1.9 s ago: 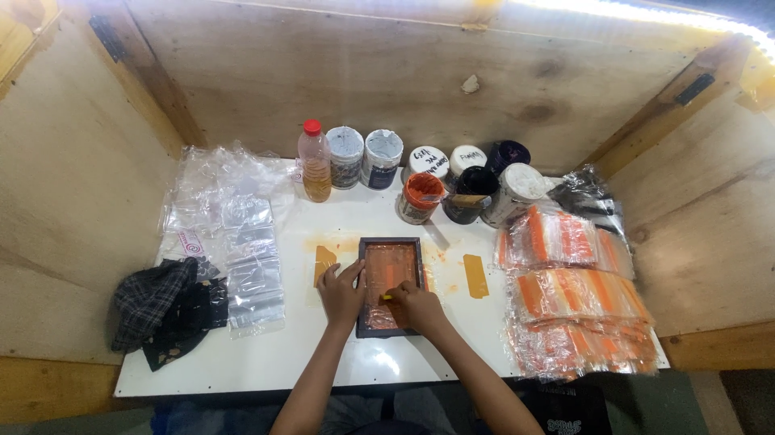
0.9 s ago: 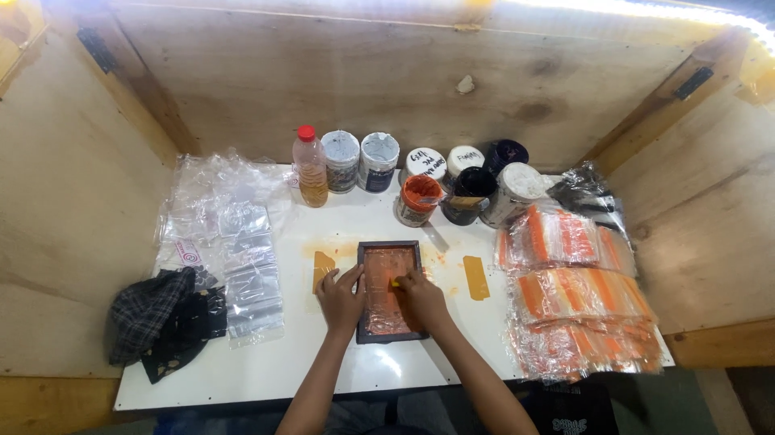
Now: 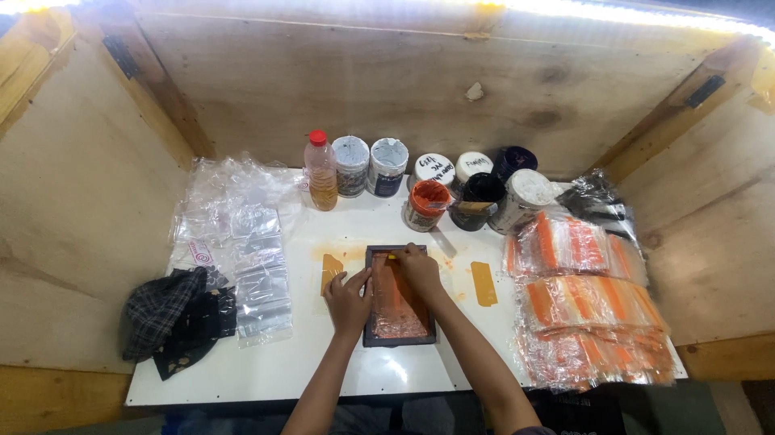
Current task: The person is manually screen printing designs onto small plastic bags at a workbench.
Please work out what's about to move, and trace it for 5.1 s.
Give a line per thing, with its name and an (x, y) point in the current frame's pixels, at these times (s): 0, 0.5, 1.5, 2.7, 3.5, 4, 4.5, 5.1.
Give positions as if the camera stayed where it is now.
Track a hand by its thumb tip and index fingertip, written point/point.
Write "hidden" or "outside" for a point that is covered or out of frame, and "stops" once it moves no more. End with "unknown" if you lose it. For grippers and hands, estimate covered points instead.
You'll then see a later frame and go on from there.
small yellow squeegee: (394, 257) (397, 285) (387, 263) (398, 260) (400, 311) (385, 258) (392, 294) (403, 263)
right hand: (399, 260)/(393, 254) (404, 290)/(396, 282) (395, 266)/(388, 262) (398, 262)/(397, 257) (400, 314)/(399, 308) (387, 261)/(384, 254) (392, 302)/(387, 291) (405, 263)/(401, 259)

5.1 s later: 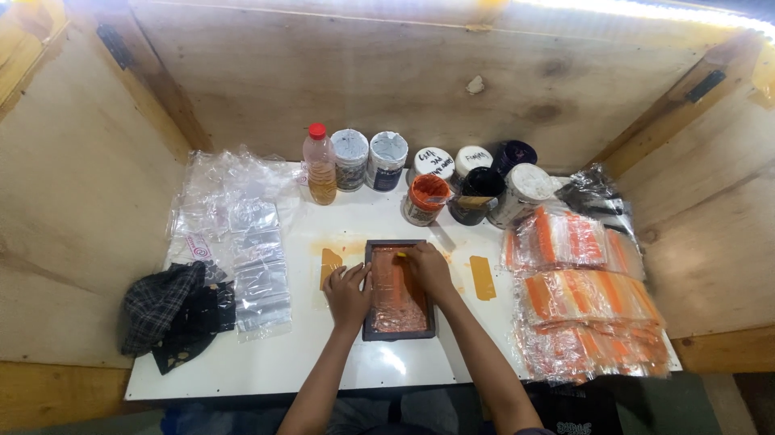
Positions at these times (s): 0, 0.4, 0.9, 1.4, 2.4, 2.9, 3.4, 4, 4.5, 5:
small yellow squeegee: (402, 256) (398, 264) (397, 301) (388, 261) (397, 262) (384, 278) (397, 293) (396, 261) (401, 306) (390, 253)
left hand: (369, 276)/(370, 267) (368, 276)/(370, 266) (369, 275)/(370, 266) (368, 275)/(369, 267) (368, 275)/(369, 266) (370, 275)/(370, 267) (368, 274)/(372, 268) (362, 304)/(369, 261) (360, 298)/(372, 268) (361, 290)/(374, 260)
right hand: (404, 256)/(401, 253) (395, 268)/(396, 263) (396, 305)/(396, 299) (388, 264)/(388, 257) (397, 265)/(398, 261) (388, 278)/(383, 277) (401, 295)/(396, 291) (397, 268)/(396, 260) (404, 312)/(399, 302) (398, 257)/(393, 249)

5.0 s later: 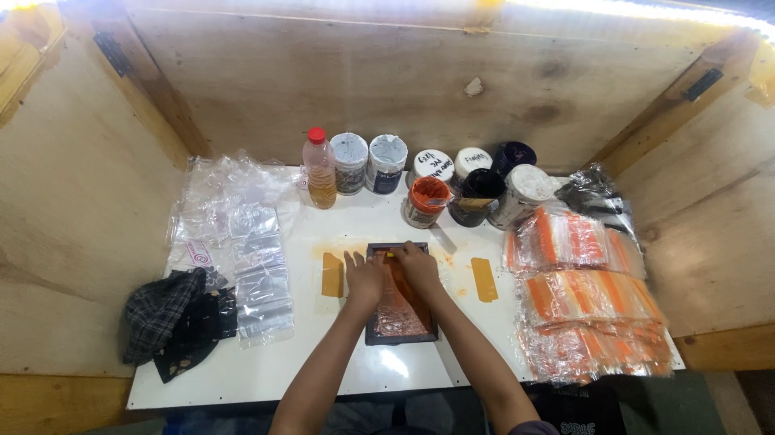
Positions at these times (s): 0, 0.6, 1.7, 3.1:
small yellow squeegee: (391, 256) (392, 295) (396, 273) (393, 250)
right hand: (400, 260)/(394, 252) (399, 307)/(390, 290) (400, 279)/(398, 270) (408, 250)/(401, 231)

